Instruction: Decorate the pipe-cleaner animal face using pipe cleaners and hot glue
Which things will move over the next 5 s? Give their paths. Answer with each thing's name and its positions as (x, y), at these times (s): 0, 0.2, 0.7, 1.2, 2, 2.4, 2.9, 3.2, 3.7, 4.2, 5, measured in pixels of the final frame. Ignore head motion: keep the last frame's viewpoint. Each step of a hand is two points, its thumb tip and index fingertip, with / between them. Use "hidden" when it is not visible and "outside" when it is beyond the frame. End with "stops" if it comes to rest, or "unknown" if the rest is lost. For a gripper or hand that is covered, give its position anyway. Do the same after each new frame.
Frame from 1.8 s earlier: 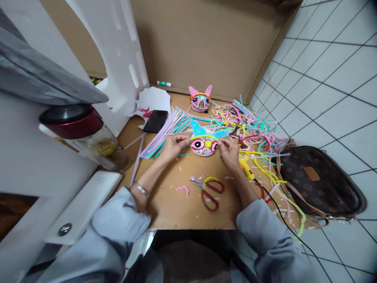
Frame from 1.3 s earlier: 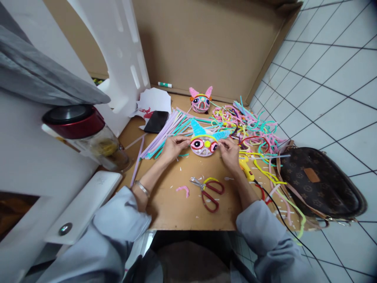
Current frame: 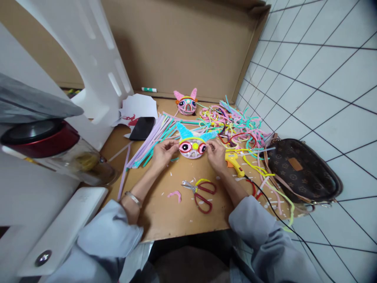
right hand: (207, 144)/(204, 146) (207, 144)/(203, 146) (208, 146)/(202, 145) (208, 150)/(202, 147) (209, 153)/(203, 148) (206, 149)/(201, 151) (206, 147)/(203, 152) (208, 146)/(204, 150) (200, 145)/(204, 152) stops

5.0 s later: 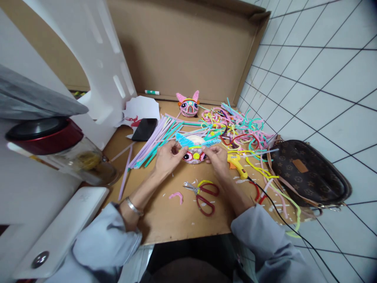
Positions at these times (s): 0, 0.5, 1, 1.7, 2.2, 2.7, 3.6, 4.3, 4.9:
right hand: (201, 146)/(207, 152) (202, 146)/(207, 152) (211, 148)/(208, 150) (204, 149)/(207, 150) (208, 148)/(207, 149) (209, 148)/(213, 145) (207, 147)/(211, 146) (204, 148)/(211, 145) (205, 151)/(206, 147)

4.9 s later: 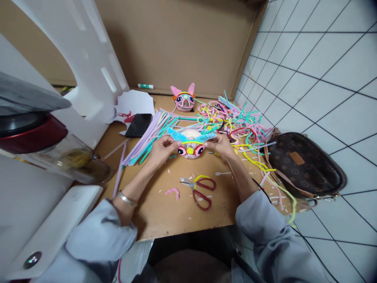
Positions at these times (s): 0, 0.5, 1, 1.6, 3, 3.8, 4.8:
right hand: (201, 146)/(203, 142) (201, 147)/(204, 140) (201, 146)/(204, 140) (201, 146)/(203, 141) (201, 144)/(204, 141) (199, 146)/(203, 140) (230, 138)/(226, 144)

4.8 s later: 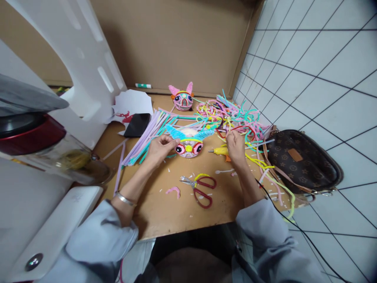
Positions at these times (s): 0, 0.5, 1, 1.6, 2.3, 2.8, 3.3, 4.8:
pipe-cleaner animal face with blue ears: (189, 145) (189, 145) (189, 144) (192, 142) (194, 141) (193, 140) (190, 144) (178, 137)
left hand: (181, 141)/(172, 145) (180, 140)/(173, 145) (184, 141)/(175, 146) (185, 143)/(180, 139) (190, 145)/(187, 133) (189, 144)/(187, 134) (188, 143)/(183, 140) (173, 131)/(174, 133)
right hand: (229, 136)/(226, 142) (239, 163)/(239, 159) (189, 141)/(190, 122) (196, 138)/(189, 124) (197, 134)/(194, 118) (200, 128)/(205, 120) (199, 128)/(201, 124) (198, 177)/(194, 169)

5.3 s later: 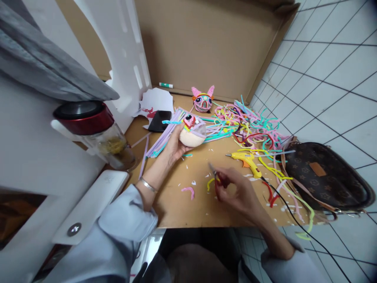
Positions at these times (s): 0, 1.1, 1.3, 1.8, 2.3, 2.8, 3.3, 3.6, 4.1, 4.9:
red-handled scissors: (217, 179) (200, 152) (200, 151) (202, 150) (203, 150) (205, 149) (212, 147) (210, 182) stops
yellow hot glue gun: (246, 160) (246, 160) (246, 160) (246, 160) (246, 160) (246, 160) (246, 160) (246, 160) (244, 159) (223, 133)
left hand: (184, 121)/(191, 125) (185, 124)/(193, 125) (186, 124)/(194, 127) (190, 127)/(195, 130) (193, 131)/(193, 134) (194, 131)/(194, 134) (191, 127)/(193, 129) (187, 125)/(191, 127) (183, 123)/(189, 123) (188, 126)/(190, 128)
right hand: (219, 185)/(212, 172) (199, 152)/(202, 143) (198, 152)/(201, 144) (200, 152)/(204, 143) (202, 150)/(205, 144) (203, 150)/(206, 145) (209, 151)/(213, 144) (214, 185)/(211, 183) (241, 163)/(251, 163) (222, 140)/(227, 136)

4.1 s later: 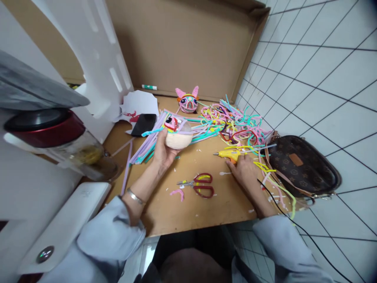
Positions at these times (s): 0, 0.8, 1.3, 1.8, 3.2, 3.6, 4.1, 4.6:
pipe-cleaner animal face with blue ears: (177, 133) (179, 134) (181, 136) (182, 136) stops
yellow hot glue gun: (232, 156) (207, 133) (206, 135) (205, 135) (208, 133) (207, 135) (212, 133) (225, 154)
left hand: (166, 125)/(173, 125) (171, 128)/(175, 129) (174, 129)/(177, 130) (175, 130)/(178, 132) (177, 131)/(179, 132) (178, 133)/(177, 133) (174, 130)/(178, 132) (177, 130)/(179, 132)
right hand: (229, 160)/(239, 159) (207, 139)/(212, 135) (208, 142)/(212, 139) (209, 143)/(211, 141) (210, 143)/(213, 139) (213, 144)/(212, 142) (210, 143)/(215, 139) (224, 160)/(233, 160)

